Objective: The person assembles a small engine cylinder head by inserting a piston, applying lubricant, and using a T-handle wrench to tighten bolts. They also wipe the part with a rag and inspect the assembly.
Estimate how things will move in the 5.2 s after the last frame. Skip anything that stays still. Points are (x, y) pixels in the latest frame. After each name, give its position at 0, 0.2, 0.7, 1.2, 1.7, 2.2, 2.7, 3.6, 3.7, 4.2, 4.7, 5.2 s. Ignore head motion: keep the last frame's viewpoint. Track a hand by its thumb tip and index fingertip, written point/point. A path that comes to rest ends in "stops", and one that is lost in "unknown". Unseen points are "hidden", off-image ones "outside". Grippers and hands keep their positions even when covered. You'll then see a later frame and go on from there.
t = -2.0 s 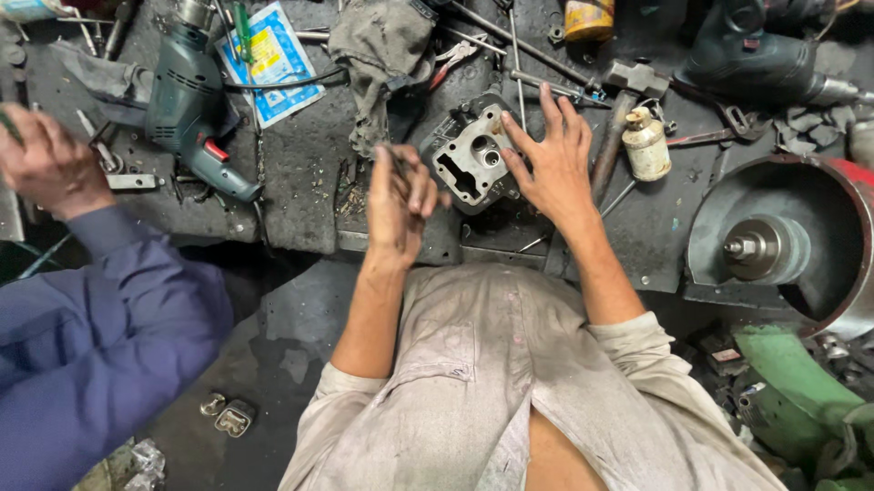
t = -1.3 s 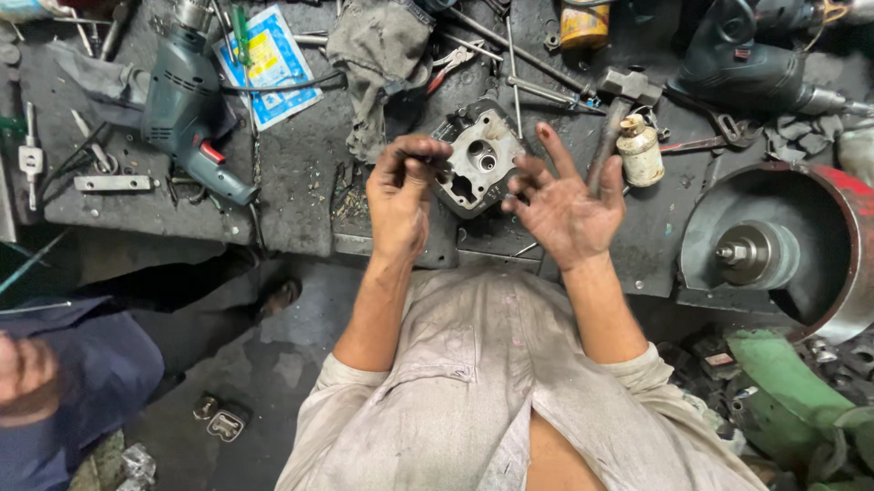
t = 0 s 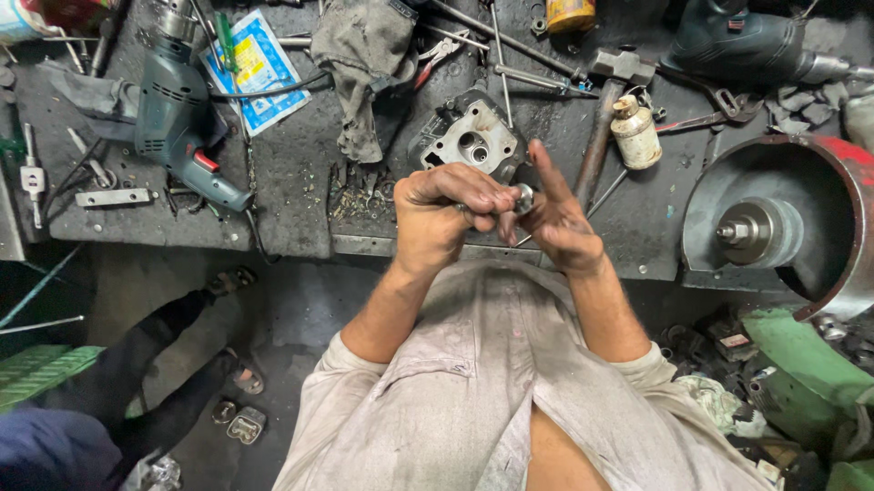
small steel engine valve: (522, 198) (526, 206) (532, 217) (523, 222) (545, 237) (541, 220) (540, 224) (552, 234) (553, 232) (548, 228) (557, 235) (546, 225)
left hand: (492, 215)/(482, 207) (499, 219)/(487, 219) (496, 237)/(483, 255) (502, 245)/(490, 250) (515, 247)/(510, 255) (518, 237)/(512, 230) (521, 231)/(488, 219) (527, 226)/(517, 229) (524, 222)/(514, 231) (520, 230)/(519, 228) (534, 234)/(534, 230) (535, 238)/(513, 220)
right hand: (547, 237)/(533, 145) (547, 267)/(528, 164) (517, 192)/(529, 140) (533, 200)/(546, 188) (589, 241)/(548, 222) (587, 248)/(558, 222) (576, 250)/(559, 217) (547, 232)/(533, 198) (528, 223)/(532, 170) (507, 233)/(515, 219) (569, 239)/(562, 214) (564, 239)/(566, 224)

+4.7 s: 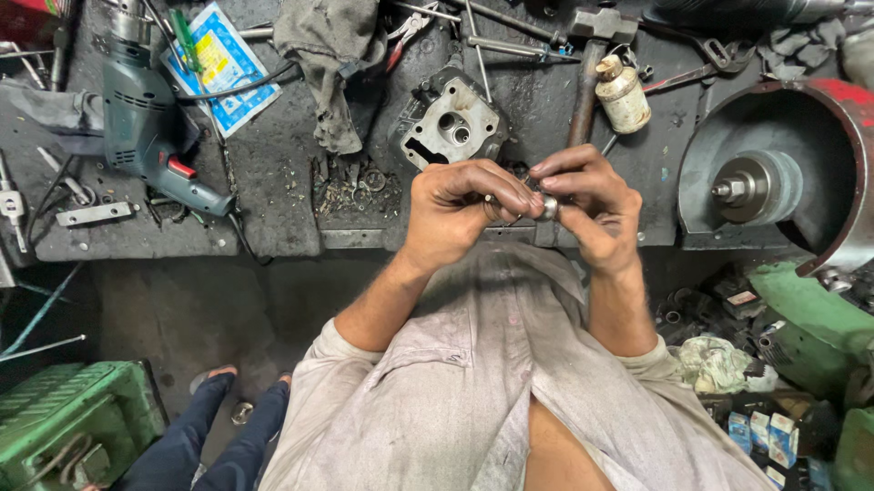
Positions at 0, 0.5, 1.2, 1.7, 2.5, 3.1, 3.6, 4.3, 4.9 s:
small steel engine valve: (546, 206) (535, 197) (548, 202) (537, 198) (537, 195) (549, 202) (552, 201) (552, 201) (450, 157)
left hand: (520, 208)/(519, 203) (523, 211)/(498, 194) (526, 211)/(510, 198) (528, 215)/(487, 188) (526, 208)/(492, 187) (528, 201)/(523, 186) (524, 196)/(526, 189) (530, 205)/(516, 191) (421, 177)/(394, 168)
right hand: (561, 209)/(550, 184) (556, 210)/(556, 194) (550, 207)/(551, 183) (559, 211)/(556, 191) (555, 211)/(556, 185) (560, 210)/(559, 185) (557, 211)/(556, 185) (562, 211)/(557, 183) (520, 201)/(515, 153)

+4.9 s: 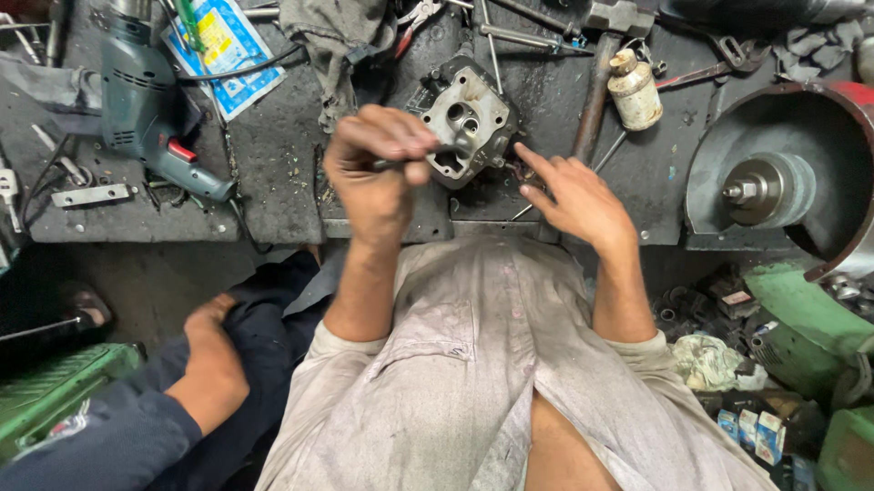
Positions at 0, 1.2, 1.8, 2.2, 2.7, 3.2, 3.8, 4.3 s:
aluminium engine cylinder head: (463, 123) (463, 123) (463, 123) (462, 127) (444, 106) (448, 95) (457, 97) (480, 77)
small steel engine valve: (457, 146) (612, 167) (573, 178) (525, 164) (456, 117) (451, 119) (473, 94) hidden
left hand: (427, 166)/(399, 156) (483, 190)/(502, 198) (447, 60)/(439, 45) (453, 162)/(398, 113) (444, 185)/(402, 87) (445, 167)/(412, 110) (481, 149)/(434, 104) (491, 80)/(447, 79)
right hand: (523, 193)/(520, 144) (603, 164)/(615, 156) (568, 187)/(592, 153) (528, 158)/(551, 131) (455, 121)/(470, 105) (458, 129)/(453, 112) (500, 109)/(478, 75) (518, 43)/(495, 35)

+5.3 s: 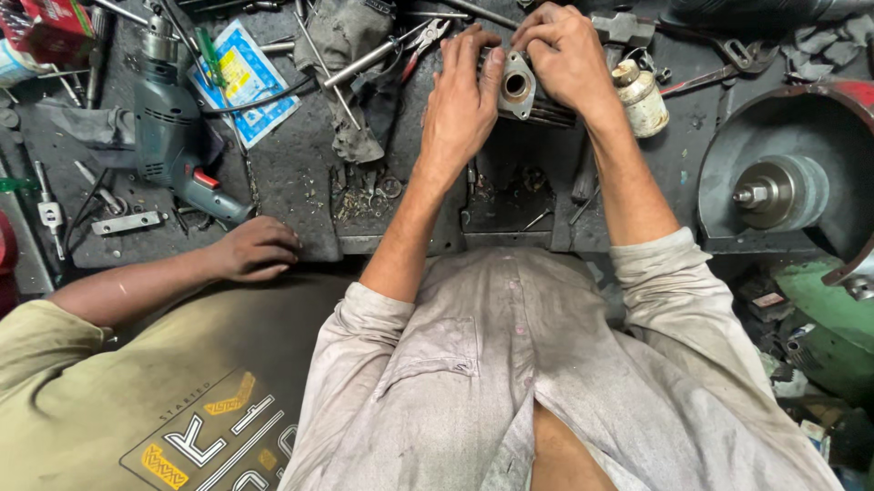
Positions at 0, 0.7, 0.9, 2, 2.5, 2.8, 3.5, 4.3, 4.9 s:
aluminium engine cylinder head: (522, 90) (524, 86) (523, 87) (521, 102) (522, 99) (524, 106) (510, 111) (457, 168) (453, 170)
left hand: (500, 58)/(495, 42) (526, 141)/(499, 32) (519, 137)/(500, 33) (508, 146)/(493, 48) (506, 132)/(495, 48) (509, 155)/(490, 56) (502, 145)/(485, 60) (440, 193)/(445, 184) (434, 200)/(426, 189)
right hand: (536, 45)/(519, 49) (536, 46)/(519, 46) (537, 47)/(518, 45) (535, 61)/(515, 61) (539, 60)/(515, 55) (544, 71)/(515, 66) (534, 64)/(508, 63) (485, 165)/(475, 130) outside

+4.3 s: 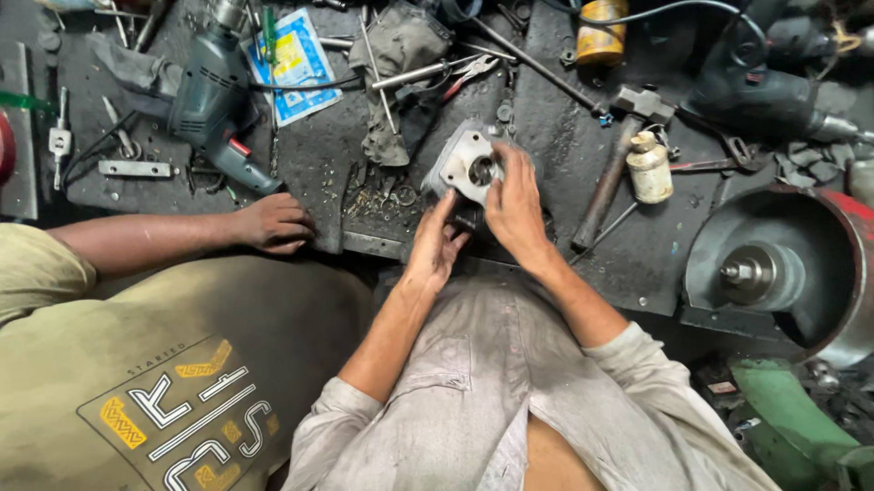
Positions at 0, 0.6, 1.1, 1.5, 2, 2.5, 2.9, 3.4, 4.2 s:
aluminium engine cylinder head: (474, 169) (465, 172) (462, 178) (475, 180) (475, 178) (473, 115) (473, 115) (473, 115) (502, 126)
small steel engine valve: hidden hidden (578, 139) (591, 117) (619, 77) hidden hidden hidden hidden
steel T-handle wrench: (410, 75) (410, 75) (410, 75) (410, 75) (410, 75) (410, 75) (401, 73) (445, 90) (542, 193)
left hand: (447, 196)/(451, 192) (440, 202)/(432, 194) (418, 182)/(429, 183) (427, 172)/(446, 176) (463, 184)/(459, 134) (451, 77)/(438, 53) (376, 75)/(356, 67) (520, 140)/(502, 140) (489, 97)/(492, 85)
right hand: (497, 177)/(495, 142) (667, 27)/(669, 12) (578, 146)/(574, 142) (597, 118)/(598, 106) (611, 74)/(615, 61) (617, 97)/(628, 76) (582, 154)/(583, 140) (562, 172)/(531, 123) (534, 193)/(543, 169)

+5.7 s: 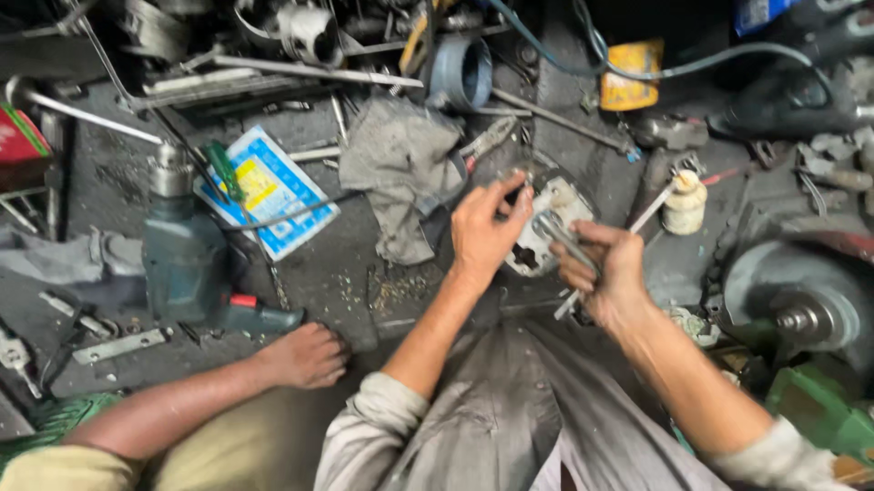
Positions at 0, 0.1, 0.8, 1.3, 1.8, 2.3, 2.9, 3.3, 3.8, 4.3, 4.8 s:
aluminium engine cylinder head: (546, 221) (545, 228) (537, 217) (539, 220) (530, 220) (544, 225) (541, 220) (548, 234) (535, 209) (539, 242) (520, 208)
steel T-handle wrench: (571, 245) (574, 251) (560, 251) (557, 234) (557, 252) (557, 237) (571, 249) (558, 248) (569, 246) (570, 267) (550, 239)
left hand: (528, 193)/(519, 173) (526, 192)/(515, 174) (525, 200)/(513, 182) (517, 190)/(503, 173) (519, 202)/(507, 186) (524, 197)/(510, 180) (523, 195)/(510, 179) (522, 198)/(509, 183) (519, 196)/(506, 181) stops
right hand: (581, 238)/(577, 218) (613, 231)/(613, 211) (547, 282)/(541, 254) (597, 301)/(576, 242) (567, 247)/(557, 252) (576, 286)/(581, 247) (588, 245)/(567, 225) (565, 263)/(563, 225) (575, 224)/(546, 228) (617, 278)/(615, 234) (555, 272)/(558, 236)

